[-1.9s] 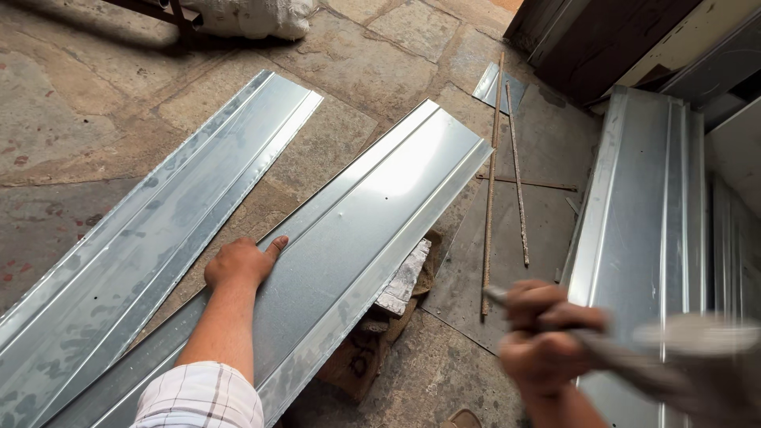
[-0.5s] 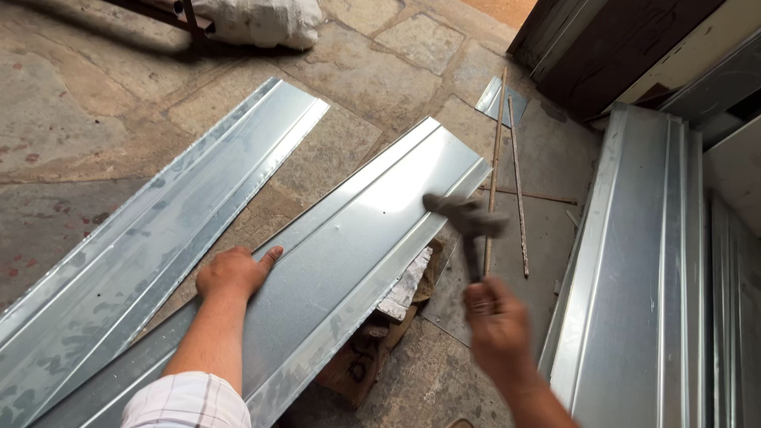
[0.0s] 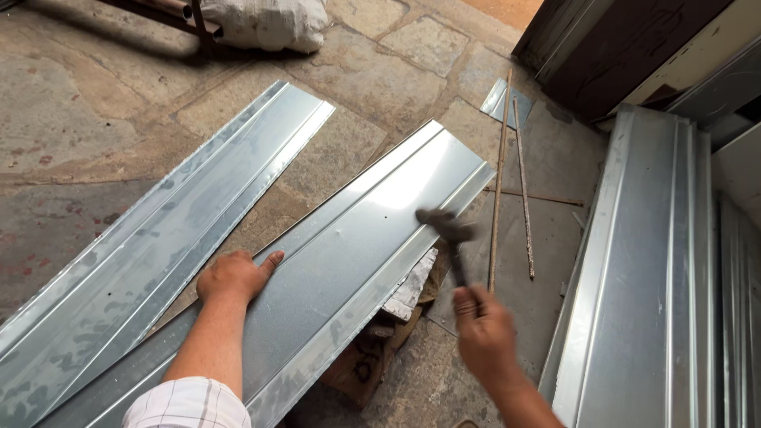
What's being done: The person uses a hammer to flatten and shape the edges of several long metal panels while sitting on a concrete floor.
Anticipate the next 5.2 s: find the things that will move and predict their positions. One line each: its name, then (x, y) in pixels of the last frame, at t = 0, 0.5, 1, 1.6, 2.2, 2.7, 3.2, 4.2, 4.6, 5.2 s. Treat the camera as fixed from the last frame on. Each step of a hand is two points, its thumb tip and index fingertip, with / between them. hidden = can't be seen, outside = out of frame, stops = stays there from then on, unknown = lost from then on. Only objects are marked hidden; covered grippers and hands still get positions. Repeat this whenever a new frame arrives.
metal hammer: (458, 264) (460, 270) (431, 296) (446, 287) (369, 292) (374, 296) (380, 300) (423, 322) (640, 404) (522, 348)
long galvanized metal panel: (306, 297) (304, 295) (307, 295) (311, 291) (323, 205) (336, 196) (348, 187) (302, 300) (294, 304) (294, 307)
left hand: (281, 255)/(244, 266) (281, 252)/(244, 262) (287, 249)/(251, 263) (285, 249)/(248, 265) (313, 233)/(279, 242) unknown
right hand: (458, 295)/(456, 317) (456, 295)/(452, 319) (435, 314)/(437, 339) (444, 315)/(446, 334) (420, 352)/(427, 354) unknown

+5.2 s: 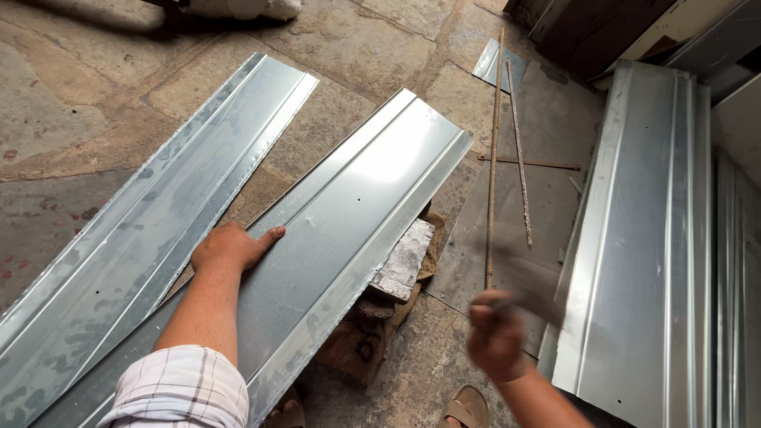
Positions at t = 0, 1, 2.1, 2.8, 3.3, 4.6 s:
metal hammer: (517, 300) (674, 317) (663, 245) (663, 355) (715, 298) (456, 272)
long galvanized metal panel: (291, 278) (289, 291) (280, 297) (281, 296) (273, 304) (263, 308)
left hand: (286, 233)/(240, 246) (282, 241)/(235, 256) (272, 254)/(229, 274) (268, 257)/(224, 273) (263, 266)/(216, 279) (250, 273)/(201, 291)
right hand: (471, 299)/(469, 297) (571, 312)/(552, 296) (570, 302)/(551, 285) (538, 314)/(526, 294) (621, 307)/(592, 288) (450, 299)/(455, 264)

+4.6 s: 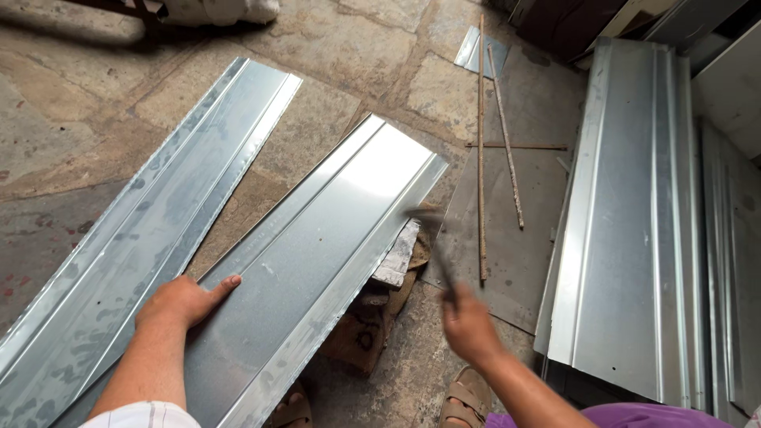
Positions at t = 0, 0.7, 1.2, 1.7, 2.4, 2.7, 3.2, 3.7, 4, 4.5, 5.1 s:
metal hammer: (442, 262) (439, 250) (429, 281) (469, 251) (438, 237) (600, 253) (644, 269) (590, 199) (425, 275) (416, 286) (421, 282)
long galvanized metal panel: (259, 311) (258, 317) (261, 317) (267, 301) (268, 297) (270, 294) (274, 295) (276, 295) (276, 296) (278, 295) (283, 292)
left hand: (243, 279)/(197, 300) (238, 285)/(194, 309) (240, 279)/(199, 307) (246, 265)/(204, 292) (253, 260)/(200, 279) (252, 258)/(206, 284) (259, 254)/(211, 270) (261, 251)/(222, 279) (262, 251)/(220, 277) (265, 246)/(220, 271) (272, 242)/(229, 271)
right hand: (437, 288)/(440, 254) (442, 289)/(447, 297) (427, 306)/(436, 311) (450, 279)/(452, 283) (436, 274)/(435, 291) (502, 262)/(501, 260) (521, 260)/(525, 256) (512, 268)/(514, 265) (433, 312)/(439, 313) (431, 314)/(435, 320) (432, 324)/(440, 326)

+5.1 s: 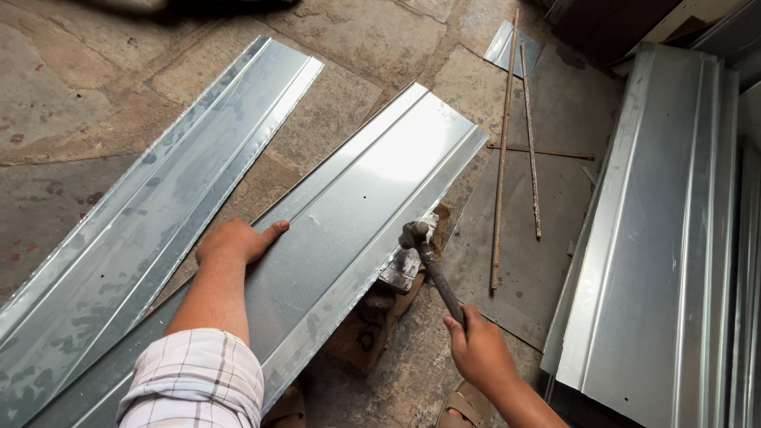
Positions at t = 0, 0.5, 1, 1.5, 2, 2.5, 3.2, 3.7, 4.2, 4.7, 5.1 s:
metal hammer: (438, 278) (432, 288) (427, 291) (444, 269) (424, 282) (418, 284) (399, 294) (410, 285) (434, 267) (723, 280) (434, 270)
long galvanized metal panel: (297, 273) (296, 273) (298, 269) (299, 269) (307, 259) (319, 250) (331, 244) (334, 241) (306, 261) (283, 286) (278, 300)
left hand: (291, 223)/(246, 247) (290, 222)/(247, 245) (291, 220)/(249, 245) (293, 224)/(248, 241) (287, 224)/(244, 236) (297, 202)/(268, 195) (323, 183)/(289, 186) (320, 174)/(282, 188) (298, 195)/(255, 211) (286, 212)/(242, 227) (283, 221)/(239, 237)
right hand: (445, 322)/(453, 325) (440, 327)/(452, 329) (440, 332)/(447, 333) (448, 314)/(455, 318) (431, 315)/(441, 313) (427, 317)/(433, 313) (415, 329)/(415, 329) (409, 309)/(409, 316) (428, 296)/(433, 283) (647, 261)/(636, 268) (443, 291)/(443, 246)

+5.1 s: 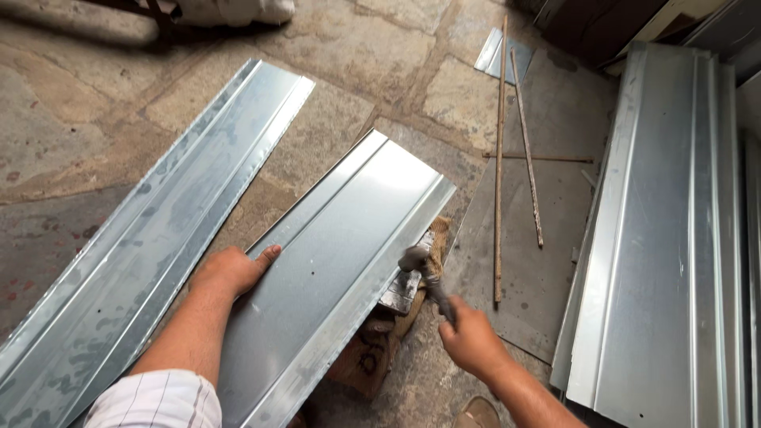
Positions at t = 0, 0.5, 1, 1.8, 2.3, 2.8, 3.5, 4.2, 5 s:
metal hammer: (435, 290) (486, 280) (674, 342) (469, 240) (444, 278) (433, 283) (467, 246) (578, 187) (436, 255)
long galvanized metal panel: (279, 327) (276, 332) (272, 341) (264, 347) (256, 347) (254, 346) (245, 358) (231, 351) (214, 346)
left hand: (281, 247)/(238, 264) (275, 255)/(238, 275) (274, 260)/(233, 278) (264, 267)/(225, 290) (257, 270)/(212, 286) (249, 275)/(208, 297) (242, 287)/(200, 308) (225, 285)/(179, 311) (201, 295)/(149, 315)
right hand: (445, 312)/(443, 265) (459, 279)/(456, 281) (580, 310)/(558, 293) (467, 285)/(464, 279) (441, 314)/(438, 300) (450, 303)/(443, 286) (463, 292)/(458, 286) (506, 232)/(511, 236) (445, 288)/(446, 265)

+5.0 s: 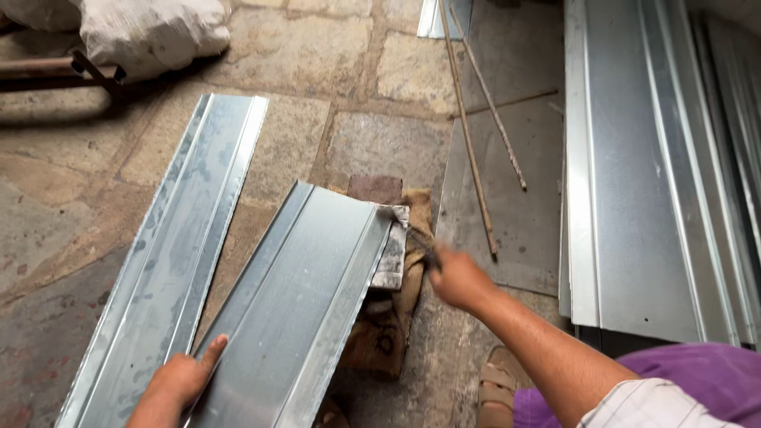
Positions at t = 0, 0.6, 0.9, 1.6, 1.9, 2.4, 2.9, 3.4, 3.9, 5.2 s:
metal hammer: (420, 241) (425, 234) (516, 88) (520, 194) (448, 191) (445, 224) (424, 236) (419, 244) (603, 98) (502, 188)
long galvanized metal panel: (250, 380) (250, 382) (251, 387) (263, 386) (270, 388) (267, 384) (258, 374) (260, 379) (263, 401) (264, 405)
left hand: (222, 339)/(184, 369) (218, 343)/(184, 376) (220, 343)/(189, 377) (233, 334)/(202, 369) (236, 334)/(209, 371) (236, 327)/(210, 359) (229, 325)/(199, 358) (230, 326)/(201, 360) (232, 346)/(199, 391) (234, 342)/(204, 378)
right hand: (436, 272)/(434, 248) (432, 258)/(432, 250) (476, 153)/(480, 161) (457, 209)/(453, 206) (460, 232)/(459, 236) (456, 259)/(453, 256) (433, 264)/(437, 258) (439, 268)/(437, 254) (585, 124)/(580, 125) (457, 228)/(460, 231)

